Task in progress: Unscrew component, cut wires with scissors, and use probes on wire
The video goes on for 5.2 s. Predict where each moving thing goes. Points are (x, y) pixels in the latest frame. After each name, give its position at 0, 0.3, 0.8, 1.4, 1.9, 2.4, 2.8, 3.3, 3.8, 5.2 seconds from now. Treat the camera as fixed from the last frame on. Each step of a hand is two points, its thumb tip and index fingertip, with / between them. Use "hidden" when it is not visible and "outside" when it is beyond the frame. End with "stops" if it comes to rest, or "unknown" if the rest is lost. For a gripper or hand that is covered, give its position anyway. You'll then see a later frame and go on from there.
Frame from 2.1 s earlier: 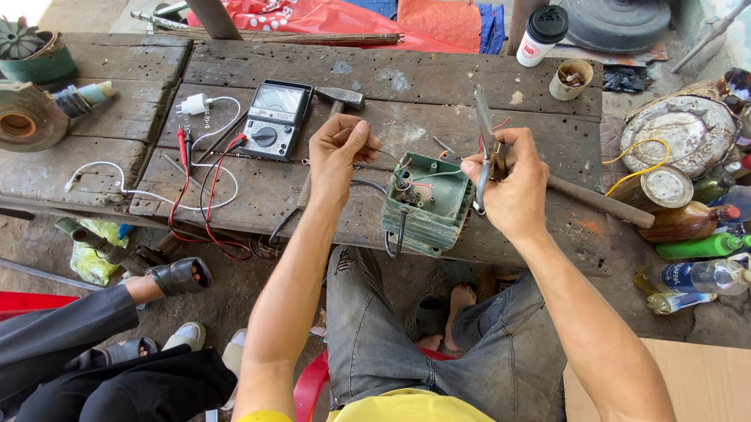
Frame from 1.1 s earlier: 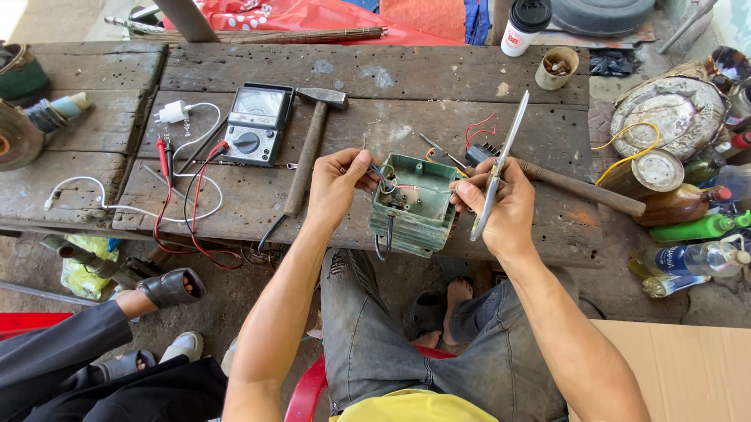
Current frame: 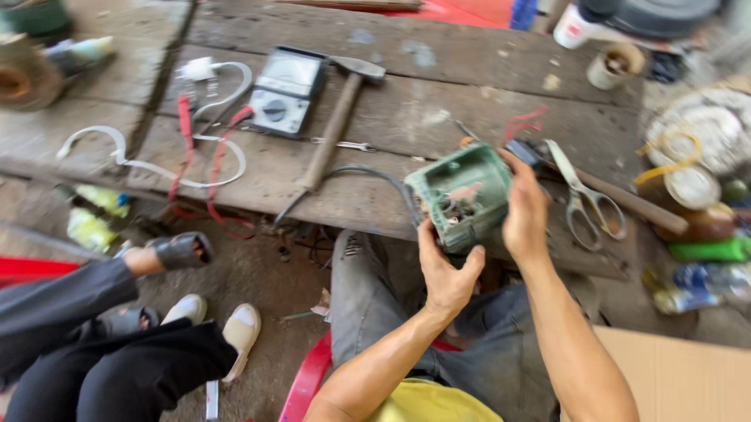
green motor housing: (460, 197) (466, 178) (474, 173) (461, 177) (465, 175) (467, 173) (459, 179) (459, 172) stops
analog multimeter: (284, 91) (284, 91) (284, 91) (284, 91) (284, 91) (284, 91) (284, 91) (289, 93) (292, 86) (362, 130)
black power cord: (346, 171) (346, 171) (346, 171) (346, 171) (362, 194) (482, 358) (389, 269) (383, 267) stops
left hand: (482, 247)/(447, 214) (531, 256)/(461, 203) (473, 183)/(467, 174) (423, 154)/(428, 155) (329, 256)/(323, 260) (432, 357)/(418, 358) (354, 226)/(348, 215) (294, 125)/(246, 91) (321, 124)/(262, 82) (342, 183)/(336, 175)
right hand: (516, 182)/(497, 153) (515, 134)/(481, 127) (507, 185)/(504, 170) (483, 175)/(486, 174) (499, 175)/(490, 173) (503, 170)/(495, 163) (478, 161)/(482, 144) (482, 157)/(485, 142) (483, 157)/(482, 138) (487, 162)/(493, 138)

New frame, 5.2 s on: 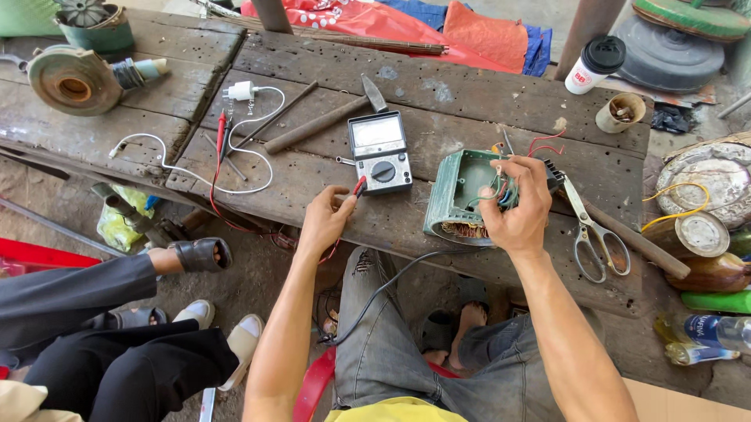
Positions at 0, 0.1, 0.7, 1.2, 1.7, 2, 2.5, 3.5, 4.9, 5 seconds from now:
red test probe: (221, 134) (221, 134) (221, 134) (203, 138) (406, 269) (525, 321) (530, 327) hidden (626, 321) (488, 283)
black test probe: (227, 137) (227, 137) (227, 137) (311, 206) (423, 297) (530, 347) (530, 355) (621, 270) (323, 347) (339, 344)
left hand: (354, 200)/(350, 192) (350, 208)/(352, 203) (238, 200)/(241, 206) (202, 155)/(187, 161) (401, 320)/(401, 324) (458, 296)/(457, 268) (473, 248)/(462, 217) (485, 231)/(470, 155) (322, 324)/(346, 334) (434, 348)/(453, 339)
right hand: (488, 185)/(494, 164) (485, 184)/(493, 163) (476, 186)/(493, 165) (479, 181)/(485, 157) (464, 317)/(453, 268) (509, 325)/(498, 319) (515, 333)/(501, 322) (611, 238)/(612, 226) (647, 315)/(611, 294) (496, 301)/(491, 281)

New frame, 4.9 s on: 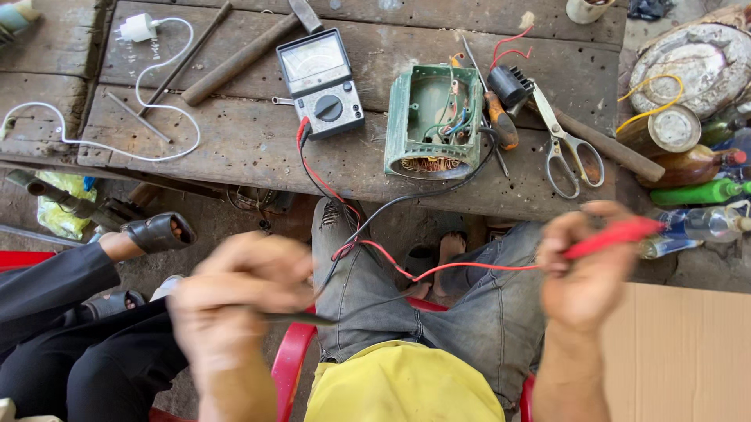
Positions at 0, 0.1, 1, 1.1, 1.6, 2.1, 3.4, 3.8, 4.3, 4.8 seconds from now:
red test probe: (610, 238) (461, 218) (405, 276) (420, 255) (522, 205) (373, 218) (452, 225) (571, 211) (556, 183) (497, 113)
black test probe: (287, 315) (311, 308) (427, 270) (411, 265) (304, 238) (398, 230) (415, 242) (217, 213) (395, 159) (377, 120)
left hand: (255, 310)/(297, 308) (400, 310)/(423, 292) (435, 285)/(449, 247) (448, 265)/(443, 210) (302, 222)/(305, 214) (394, 264)/(410, 220) (406, 288)/(406, 218) (219, 236)/(201, 182) (424, 169)/(417, 145) (414, 116)/(414, 106)
right hand: (633, 229)/(594, 210) (472, 236)/(465, 215) (453, 255)/(408, 230) (402, 275)/(407, 286) (497, 224)/(471, 206) (406, 233)/(389, 222) (434, 257)/(413, 234) (574, 230)/(539, 189) (524, 176)/(524, 155) (461, 119)/(466, 109)

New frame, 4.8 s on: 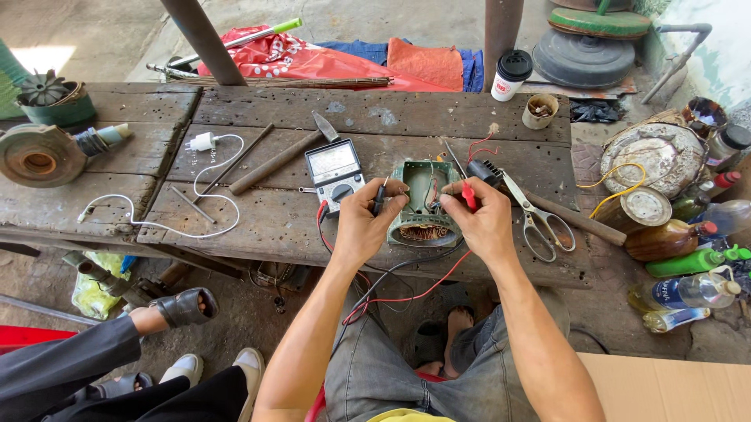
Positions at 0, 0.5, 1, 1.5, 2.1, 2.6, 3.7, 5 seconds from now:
red test probe: (468, 193) (476, 200) (447, 222) (476, 204) (464, 174) (465, 169) (486, 176) (505, 206)
black test probe: (379, 199) (382, 210) (389, 229) (386, 214) (418, 173) (379, 225) (378, 190) (371, 175)
left hand: (405, 196)/(405, 189) (420, 222)/(411, 205) (428, 238)/(416, 225) (396, 215)/(403, 201) (440, 176)/(442, 170) (408, 229)/(404, 230) (403, 185)/(404, 193) (395, 175)/(392, 173)
right hand: (442, 198)/(445, 191) (455, 190)/(459, 179) (424, 223)/(426, 235) (483, 203)/(467, 207) (444, 177)/(441, 170) (444, 174)/(442, 163) (463, 166)/(465, 186) (465, 205)/(476, 199)

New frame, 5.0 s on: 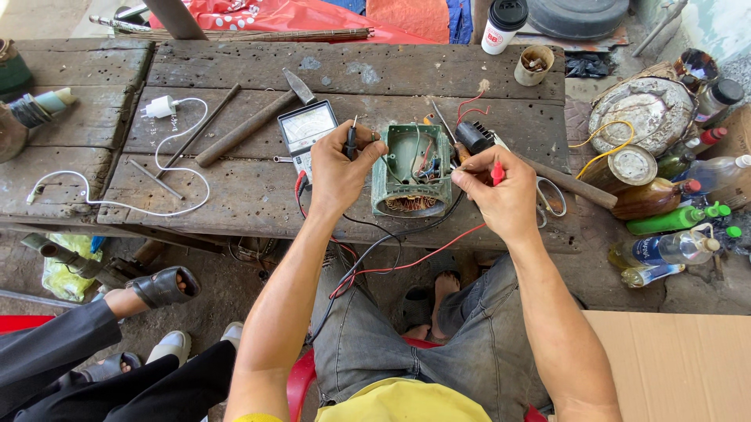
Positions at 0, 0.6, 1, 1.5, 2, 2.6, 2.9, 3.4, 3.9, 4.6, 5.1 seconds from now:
red test probe: (498, 172) (482, 168) (476, 168) (466, 164) (478, 202) (437, 121) (438, 120) (433, 125) (440, 117) (447, 120) (460, 153)
black test probe: (351, 142) (376, 135) (376, 144) (334, 223) (333, 240) (340, 244) stops
left hand: (378, 141)/(374, 139) (406, 131)/(414, 124) (399, 138)/(409, 136) (344, 209)/(353, 197) (340, 229)/(349, 222) (345, 232)/(355, 226) stops
right hand: (455, 172)/(466, 165) (490, 161)/(471, 155) (473, 168)/(465, 156) (471, 162)/(458, 154) (483, 199)/(467, 188) (431, 122)/(419, 120) (441, 121)/(429, 119) (433, 126)/(418, 124) (440, 115)/(430, 120) (443, 120)/(435, 124) (462, 151)/(440, 142)

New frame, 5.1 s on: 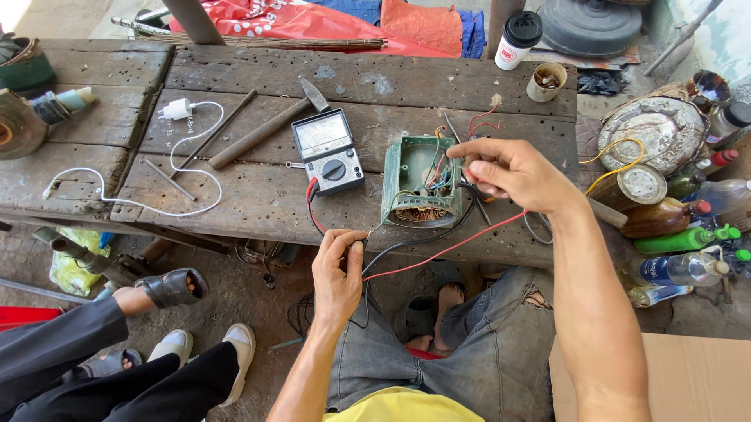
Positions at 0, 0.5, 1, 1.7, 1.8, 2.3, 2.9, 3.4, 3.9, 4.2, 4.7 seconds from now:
red test probe: (472, 168) (480, 169) (484, 176) (471, 168) (467, 167) (481, 179) (488, 181) (486, 180) (481, 178) stops
black test probe: (347, 252) (348, 253) (345, 248) (338, 229) (338, 225) (346, 220) (347, 220) (346, 219) (347, 218) (347, 219) (349, 174)
left hand: (356, 242)/(366, 238) (356, 242)/(366, 237) (350, 237)/(362, 232) (345, 223)/(349, 217) (345, 219)/(349, 214) (352, 215)/(355, 211) (353, 211)/(357, 208) (353, 210)/(359, 207) (353, 211)/(357, 208) (352, 213)/(356, 210) (362, 166)/(366, 160)
right hand: (474, 166)/(452, 156) (479, 164)/(467, 162) (488, 172)/(477, 165) (472, 166)/(459, 161) (468, 165)/(455, 160) (486, 178)/(475, 172) (492, 179)/(485, 175) (490, 179)/(483, 174) (486, 175)/(476, 171) (484, 175)/(474, 169) (481, 173)/(468, 169)

